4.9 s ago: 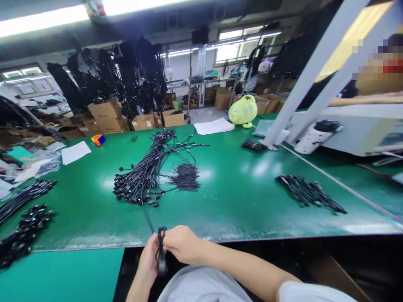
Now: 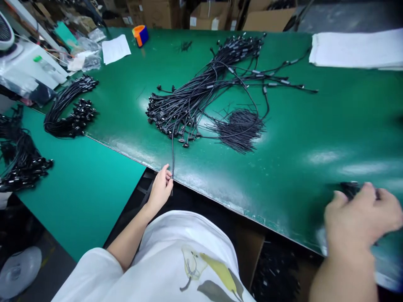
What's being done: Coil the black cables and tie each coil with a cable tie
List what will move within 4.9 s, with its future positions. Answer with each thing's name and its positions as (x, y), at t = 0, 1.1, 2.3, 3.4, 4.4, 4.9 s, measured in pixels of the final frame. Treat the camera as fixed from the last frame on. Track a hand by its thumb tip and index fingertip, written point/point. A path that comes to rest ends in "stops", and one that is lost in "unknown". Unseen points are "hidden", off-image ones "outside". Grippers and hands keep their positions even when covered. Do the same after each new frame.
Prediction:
black cable: (354, 190) (360, 210) stops
black cable: (173, 164) (193, 179) (205, 184) (222, 191) (218, 202) (205, 182)
left hand: (171, 180)/(170, 167) (181, 188)/(187, 183) (192, 178)/(197, 176) (223, 208)/(219, 194) (227, 196)/(228, 206) (210, 186)/(206, 193)
right hand: (335, 192)/(366, 169) (204, 196)/(203, 193) (229, 230)/(220, 225) (248, 190)/(227, 184) (264, 182)/(238, 190) (241, 153)/(241, 152)

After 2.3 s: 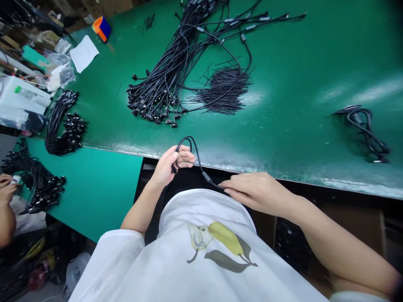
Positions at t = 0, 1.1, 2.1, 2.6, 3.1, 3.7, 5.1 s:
black cable: (196, 154) (215, 156) (213, 166) (198, 152) (195, 152) (196, 153) (214, 158)
thin black cable tie: hidden hidden hidden hidden (244, 109) (243, 124) (208, 159)
left hand: (180, 151)/(187, 150) (219, 172)/(216, 162) (221, 160)/(223, 168) (201, 155)/(202, 163) (196, 154)/(199, 160) (198, 158)/(201, 156) (209, 163)/(212, 152)
right hand: (227, 188)/(219, 187) (229, 143)/(215, 147) (244, 131)/(227, 150) (227, 114)/(228, 115) (250, 108)/(247, 111) (244, 123)/(245, 124) (213, 167)/(216, 167)

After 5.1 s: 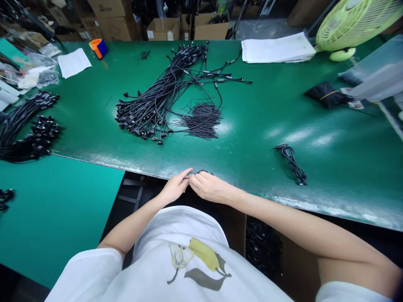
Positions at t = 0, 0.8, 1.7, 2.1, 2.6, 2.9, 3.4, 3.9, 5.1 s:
black cable: (194, 175) (195, 161) (194, 169) (188, 177) (183, 174) (186, 170) (192, 170) (212, 162) (309, 149)
thin black cable tie: (190, 176) (191, 166) (194, 174) (189, 179) (188, 174) (192, 170) (204, 165) (233, 161) (305, 142)
left hand: (189, 180)/(193, 170) (190, 167)/(194, 161) (193, 188)/(199, 192) (190, 180)/(190, 172) (188, 174)/(190, 168) (186, 174)/(184, 156) (181, 154)/(181, 159) (191, 156)/(189, 154) (157, 106)/(160, 95)
right hand: (193, 183)/(196, 183) (193, 166)/(193, 171) (197, 167)/(200, 176) (191, 176)/(197, 186) (189, 180)/(187, 171) (191, 175)/(193, 177) (194, 175)/(195, 173) (214, 168)/(214, 165) (203, 158)/(201, 158)

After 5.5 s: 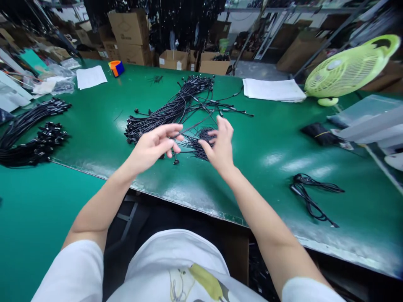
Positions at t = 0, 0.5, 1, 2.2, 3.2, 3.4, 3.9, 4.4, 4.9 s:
black cable: (183, 134) (208, 129) (205, 176) (182, 188) (197, 201) (199, 211) (199, 209) (208, 223) (211, 216)
left hand: (173, 137)/(180, 124) (146, 176)/(144, 182) (162, 178)/(165, 178) (164, 183)/(170, 185) (207, 223)/(195, 204) (207, 240)/(197, 220) (202, 226)/(198, 225) (211, 240)/(204, 244) (211, 221)/(213, 230)

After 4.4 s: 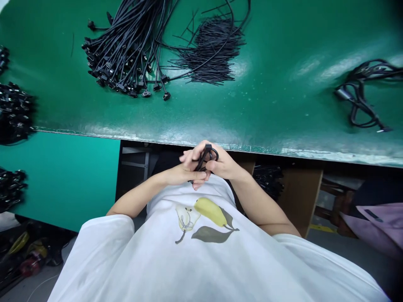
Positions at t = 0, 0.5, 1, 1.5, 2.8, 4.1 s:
black cable: (205, 158) (210, 149) (194, 130) (186, 130) (194, 141) (201, 124)
thin black cable tie: hidden hidden hidden (228, 77) (189, 140) (198, 128)
left hand: (209, 173)/(203, 177) (209, 156)/(213, 163) (193, 136)/(195, 144) (185, 135)/(192, 139) (196, 142)/(199, 147) (198, 123)/(204, 126)
right hand: (211, 163)/(200, 153) (215, 132)/(211, 145) (214, 111)/(208, 108) (228, 75)/(227, 75) (198, 143)/(192, 142) (202, 128)/(202, 134)

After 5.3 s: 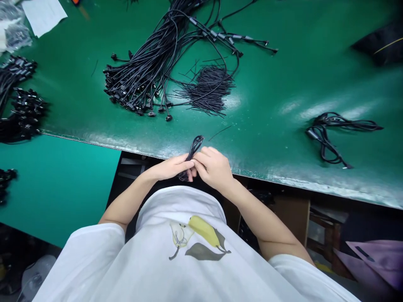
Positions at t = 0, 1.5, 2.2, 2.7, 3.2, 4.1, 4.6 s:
black cable: (191, 156) (244, 136) (311, 128) hidden hidden hidden hidden
black cable: hidden hidden (161, 87) (146, 76) (146, 51) (172, 124) (169, 156)
thin black cable tie: (191, 159) (247, 140) hidden hidden hidden hidden hidden
left hand: (196, 162)/(196, 166) (187, 137)/(189, 127) (156, 103)/(161, 99) (122, 137)/(132, 147) (94, 127)/(112, 131) (122, 128)/(134, 125) (154, 143)/(164, 145)
right hand: (192, 159)/(194, 165) (254, 145)/(251, 136) (241, 115)/(240, 95) outside unknown

